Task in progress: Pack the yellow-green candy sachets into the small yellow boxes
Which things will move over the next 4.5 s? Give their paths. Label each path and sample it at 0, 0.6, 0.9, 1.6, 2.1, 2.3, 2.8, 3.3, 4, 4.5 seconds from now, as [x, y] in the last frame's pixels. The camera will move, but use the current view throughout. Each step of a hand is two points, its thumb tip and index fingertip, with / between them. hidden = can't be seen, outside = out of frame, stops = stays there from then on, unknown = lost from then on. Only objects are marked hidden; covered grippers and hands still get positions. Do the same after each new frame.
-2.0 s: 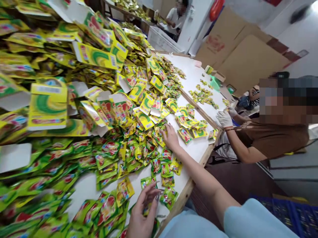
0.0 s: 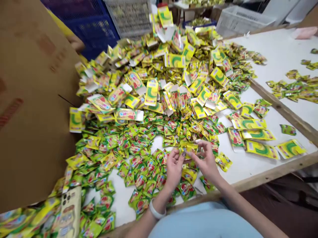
small yellow candy box: [168, 100] [166, 94] [168, 100] [180, 128] [199, 170] [202, 175] [214, 185] [228, 200] outside outside
bunch of yellow-green candy sachets: [188, 147] [226, 149] [229, 147] [235, 137] [205, 151] [205, 160] hidden hidden hidden hidden
bunch of yellow-green candy sachets: hidden hidden hidden hidden hidden hidden hidden hidden [198, 130] [207, 138]
left hand: [186, 153]/[183, 155] [166, 108]/[170, 100] [167, 107]/[164, 102] unknown
right hand: [190, 152]/[194, 147] [224, 150]/[222, 148] [228, 147]/[224, 148] [237, 143]/[228, 137] [207, 156]/[200, 153] [209, 161]/[200, 162] [209, 167]/[209, 173] [212, 186]/[206, 192] [200, 129]/[204, 127] [211, 137]/[213, 135]

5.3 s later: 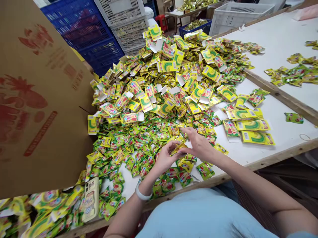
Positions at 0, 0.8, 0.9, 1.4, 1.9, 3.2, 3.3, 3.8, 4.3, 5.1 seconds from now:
small yellow candy box: [165, 107] [170, 106] [177, 115] [175, 148] [178, 150] [184, 158] [185, 160] [186, 163] [187, 166] [278, 116]
bunch of yellow-green candy sachets: [180, 140] [204, 141] [203, 136] [188, 159] [186, 138] [185, 148] [186, 149] [189, 153] hidden hidden
left hand: [185, 154]/[180, 145] [173, 112]/[170, 101] [178, 121]/[178, 109] [173, 142]/[180, 139] [192, 157]/[187, 153] [196, 167]/[190, 164] [196, 169]/[190, 165] [198, 169]/[190, 167] [196, 171]/[196, 161] [185, 151]/[183, 140]
right hand: [180, 150]/[176, 136] [201, 143]/[199, 143] [198, 142]/[196, 141] [190, 170]/[184, 171] [185, 139]/[183, 139] [183, 150]/[182, 149] [184, 152]/[182, 150] [193, 155]/[190, 154] [199, 167]/[191, 169] [221, 123]/[225, 114]

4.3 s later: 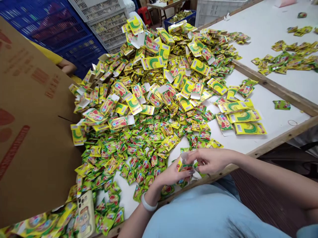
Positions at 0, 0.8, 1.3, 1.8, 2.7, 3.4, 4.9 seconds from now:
small yellow candy box: [184, 167] [268, 106] [268, 106] [268, 106] [268, 106] [268, 106] hidden
bunch of yellow-green candy sachets: hidden hidden [186, 123] [174, 143] [170, 147] [164, 143] [171, 138]
left hand: [193, 173]/[193, 161] [182, 151]/[177, 140] [180, 147]/[176, 137] [165, 144]/[167, 139] unknown
right hand: [196, 168]/[188, 171] [214, 118]/[217, 109] [185, 124]/[184, 123] [177, 140]/[181, 141] [170, 150]/[170, 144] [165, 149]/[169, 145] [176, 139]/[172, 138]

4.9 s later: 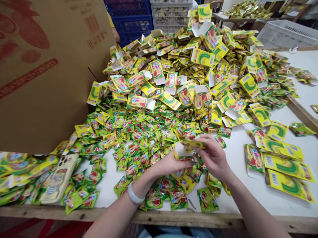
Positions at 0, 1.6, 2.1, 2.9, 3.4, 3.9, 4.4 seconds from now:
small yellow candy box: [183, 154] [177, 138] [172, 144] [280, 152] [258, 151] stops
right hand: [198, 148]/[195, 144] [184, 153]/[181, 149] [184, 158]/[178, 148] [293, 145]/[288, 146] [271, 150]/[271, 139] outside/[312, 138] outside

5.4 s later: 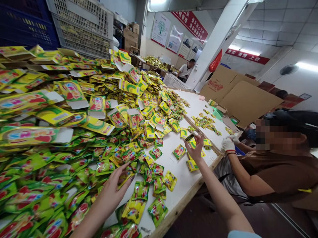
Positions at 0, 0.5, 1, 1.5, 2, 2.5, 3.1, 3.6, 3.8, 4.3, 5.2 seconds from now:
small yellow candy box: [192, 138] [188, 149] [194, 153] stops
small yellow candy box: hidden hidden [156, 123] [141, 147] [119, 158] [117, 158] [117, 158] [117, 158] [116, 156] [111, 182] [134, 189]
bunch of yellow-green candy sachets: [125, 177] [125, 177] [125, 177] [119, 159] [147, 173] [161, 184] [135, 170] [131, 150] [121, 161] [140, 160] [140, 179]
left hand: [130, 176]/[129, 164] [131, 178]/[130, 165] [129, 179]/[130, 166] [119, 167]/[120, 159] [106, 169]/[105, 161] [145, 189]/[140, 185] [136, 175]/[137, 176] [117, 172]/[114, 168] [109, 169]/[104, 166] [118, 172]/[124, 170] [143, 200]/[145, 189]
right hand: [186, 142]/[200, 132] [182, 147]/[182, 141] [161, 130]/[156, 122] [140, 156]/[136, 147] [137, 178]/[144, 172] [167, 188]/[162, 186] [139, 172]/[145, 171] [128, 158]/[126, 154] [116, 168]/[116, 164] [138, 173]/[136, 167] [144, 180]/[143, 183]

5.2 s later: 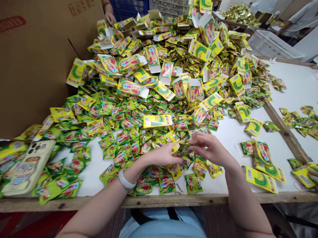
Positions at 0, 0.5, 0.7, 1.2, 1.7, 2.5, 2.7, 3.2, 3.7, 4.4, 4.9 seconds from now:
small yellow candy box: [179, 149] [179, 146] [200, 130] [265, 137] [265, 137] [265, 137] [265, 137] hidden hidden hidden hidden
small yellow candy box: [158, 121] [158, 121] [158, 121] [158, 121] [158, 121] [158, 121] [163, 120] [170, 126] [181, 144] [178, 145] [176, 151]
bunch of yellow-green candy sachets: hidden hidden hidden [198, 145] [200, 142] [184, 140] [190, 137] [202, 132] [193, 140] [185, 147] [180, 146]
left hand: [184, 162]/[187, 155] [186, 158]/[188, 138] [184, 146]/[181, 130] [176, 155]/[174, 147] [174, 138]/[177, 139] [177, 143]/[173, 126] [162, 131]/[160, 114] [171, 137]/[175, 131] [189, 160]/[185, 155] [184, 153]/[183, 148] [182, 163]/[183, 157]

